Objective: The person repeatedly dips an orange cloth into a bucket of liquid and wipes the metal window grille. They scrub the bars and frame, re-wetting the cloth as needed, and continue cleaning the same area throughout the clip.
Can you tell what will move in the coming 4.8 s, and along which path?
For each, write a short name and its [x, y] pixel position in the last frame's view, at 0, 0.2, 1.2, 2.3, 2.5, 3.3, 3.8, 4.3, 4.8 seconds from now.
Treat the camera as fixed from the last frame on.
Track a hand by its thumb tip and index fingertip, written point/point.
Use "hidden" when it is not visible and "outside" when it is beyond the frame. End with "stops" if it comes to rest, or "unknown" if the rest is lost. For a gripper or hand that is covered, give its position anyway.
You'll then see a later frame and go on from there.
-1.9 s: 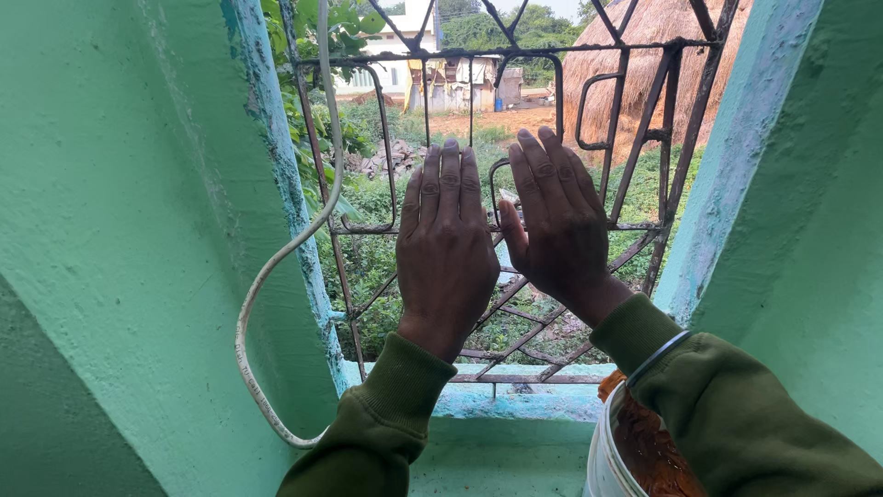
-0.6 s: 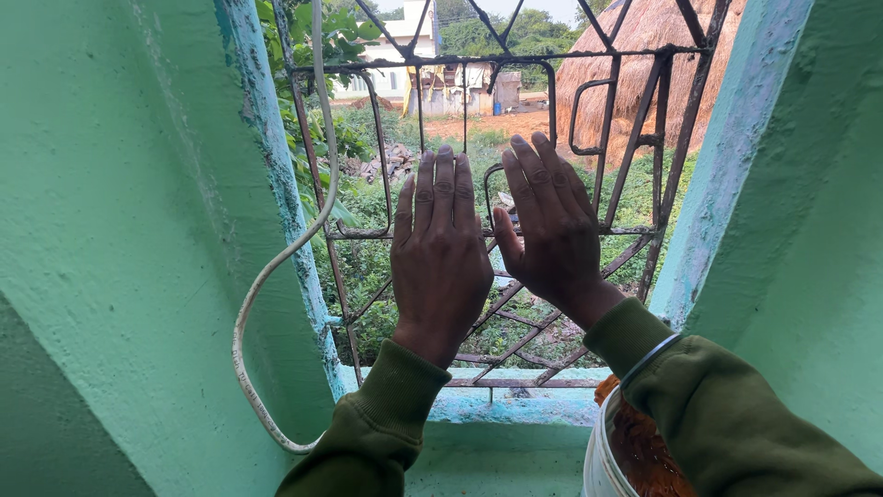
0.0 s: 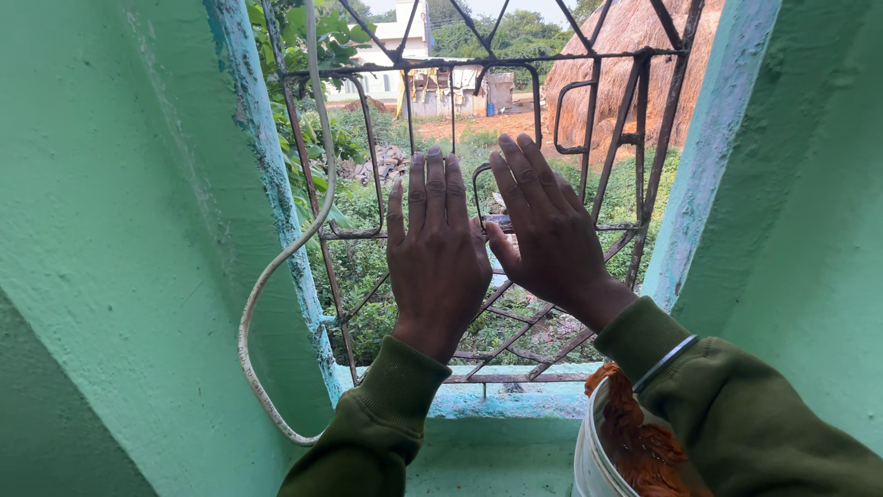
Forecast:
orange cloth: [637, 436] [637, 436] [665, 483] [681, 483] [684, 489] [693, 433] [702, 359] [703, 381] [697, 387]
left hand: [478, 219]/[447, 157] [503, 246]/[484, 185] [640, 379]/[638, 369] outside/[667, 466] outside/[661, 486] [675, 376]/[653, 359] [659, 310]/[663, 274] [681, 401]/[670, 343] [725, 412]/[675, 375]
right hand: [489, 224]/[497, 152] [508, 248]/[500, 184] outside/[658, 451] [689, 459]/[689, 451] [679, 429]/[674, 421] [684, 364]/[665, 356] [673, 408]/[684, 345] [714, 386]/[703, 336] [714, 378]/[678, 371]

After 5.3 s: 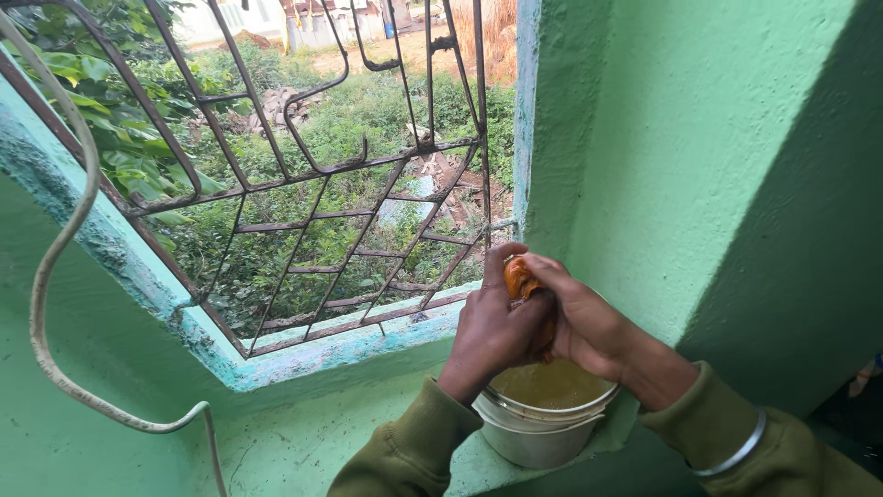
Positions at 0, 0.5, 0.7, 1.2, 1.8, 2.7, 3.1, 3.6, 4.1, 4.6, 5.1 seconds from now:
orange cloth: [527, 290] [546, 288] [540, 288] [544, 298] [545, 317] [547, 317] [535, 304] [555, 316] [556, 314] [567, 335] [556, 325]
left hand: [545, 290]/[519, 249] [548, 320]/[537, 263] [558, 327]/[524, 276] [559, 339]/[535, 263] [533, 326]/[546, 270] [602, 355]/[553, 270] [568, 302]/[525, 301] [540, 248]/[530, 285] [541, 253]/[532, 253] [553, 277]/[534, 269] [543, 265]/[533, 272]
right hand: [537, 255]/[507, 259] [545, 259]/[523, 257] [525, 260]/[511, 267] [518, 297]/[512, 305] [512, 317]/[502, 313] [553, 274]/[503, 293] [544, 261]/[503, 299] [549, 246]/[494, 295] [552, 241]/[503, 281] [550, 250]/[519, 303] [555, 250]/[505, 272]

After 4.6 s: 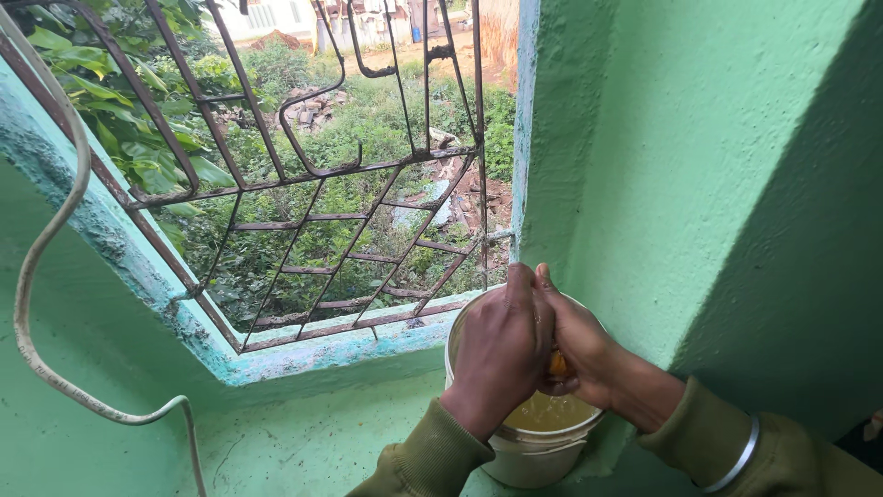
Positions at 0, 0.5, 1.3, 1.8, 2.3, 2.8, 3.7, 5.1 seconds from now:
orange cloth: [556, 359] [545, 348] [497, 335] [423, 18] [406, 10] [415, 129] [463, 56] [478, 149]
left hand: [547, 299]/[528, 289] [535, 287]/[526, 293] [354, 181]/[327, 147] [377, 152]/[346, 158] [372, 155]/[346, 156] [368, 153]/[343, 159] stops
right hand: [547, 271]/[511, 322] [551, 271]/[499, 289] [475, 361]/[469, 296] [416, 53]/outside [392, 13]/outside [424, 148]/[422, 115] [468, 72]/[475, 29] [492, 166]/[487, 126]

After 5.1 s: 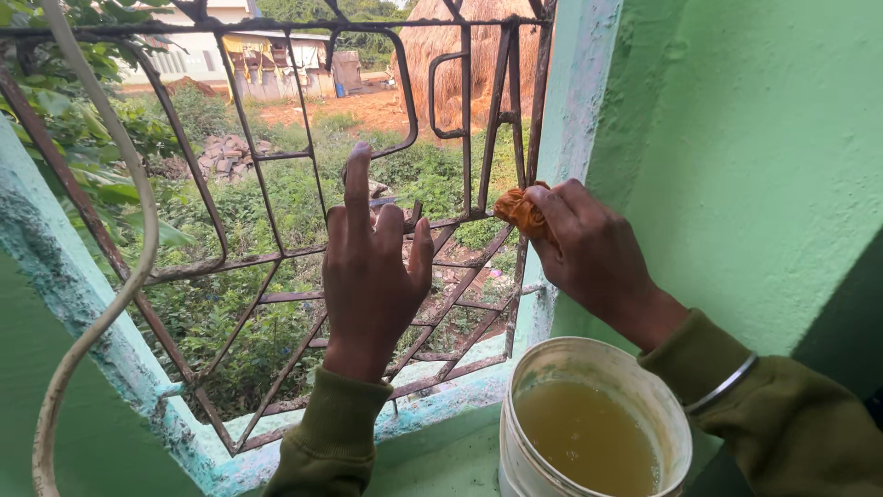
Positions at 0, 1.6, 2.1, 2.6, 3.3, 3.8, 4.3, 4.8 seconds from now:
orange cloth: [521, 210] [532, 145] [539, 204] [511, 185] [462, 153] [474, 63] [456, 19] [419, 26]
left hand: [418, 223]/[390, 230] [420, 221]/[393, 234] [467, 448]/[471, 428] [460, 385]/[465, 397] [383, 237]/[362, 215] [402, 262]/[375, 235] [401, 256]/[369, 231] [400, 258]/[368, 204]
right hand: [534, 226]/[532, 189] [547, 154]/[549, 138] [550, 220]/[545, 192] [465, 94]/[501, 106] [473, 183]/[467, 146] [479, 79]/[469, 72] outside/[457, 12] [417, 29]/[403, 21]

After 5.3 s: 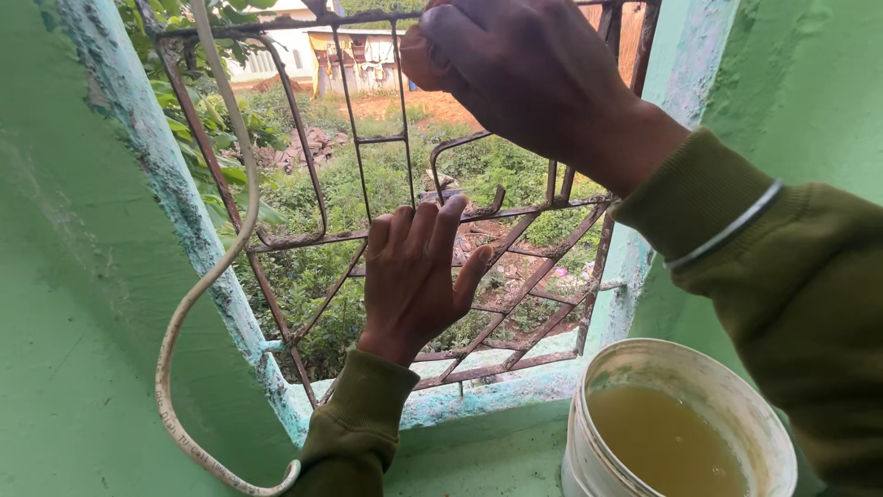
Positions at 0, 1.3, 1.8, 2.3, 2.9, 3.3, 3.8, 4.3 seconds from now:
orange cloth: [425, 58] [468, 137] [455, 221] [444, 237] [426, 148] [403, 163] [413, 203] [365, 169]
left hand: [487, 249]/[456, 200] [412, 219]/[394, 237] [411, 223]/[396, 237] [414, 230]/[398, 240] [411, 229]/[401, 237] [405, 231]/[388, 210] [450, 236]/[362, 154] [407, 191]/[346, 141]
right hand: [437, 57]/[459, 48] [473, 146]/[486, 125] [472, 229]/[481, 220] [455, 234]/[468, 225] [429, 160]/[442, 144] [386, 149]/[411, 118] [412, 72]/[400, 87] [403, 86]/[433, 108]

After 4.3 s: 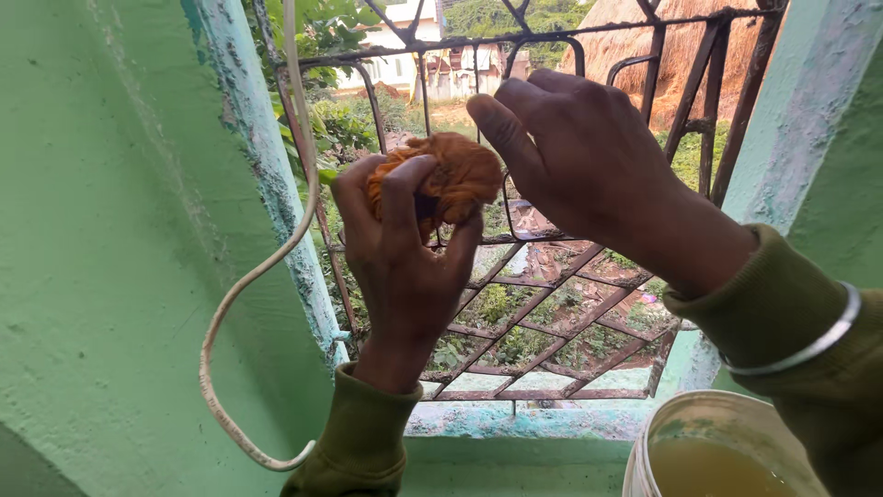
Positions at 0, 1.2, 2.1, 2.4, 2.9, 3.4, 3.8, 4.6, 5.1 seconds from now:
orange cloth: [441, 179] [474, 217] [474, 105] [465, 69] [470, 55] [436, 136] [431, 154] [420, 66] [402, 139]
left hand: [479, 202]/[427, 154] [505, 214]/[482, 188] [492, 121]/[502, 80] [493, 82]/[484, 61] [495, 60]/[486, 51] [448, 149]/[444, 110] [450, 165]/[438, 126] [434, 80]/[406, 44] [418, 142]/[393, 120]
right hand: [484, 104]/[512, 124] [499, 148]/[506, 134] [548, 50]/outside [544, 51]/outside [547, 49]/[533, 1] [547, 54]/[537, 7] [543, 59]/[542, 5] [532, 83]/[536, 23] [534, 117]/[526, 67]

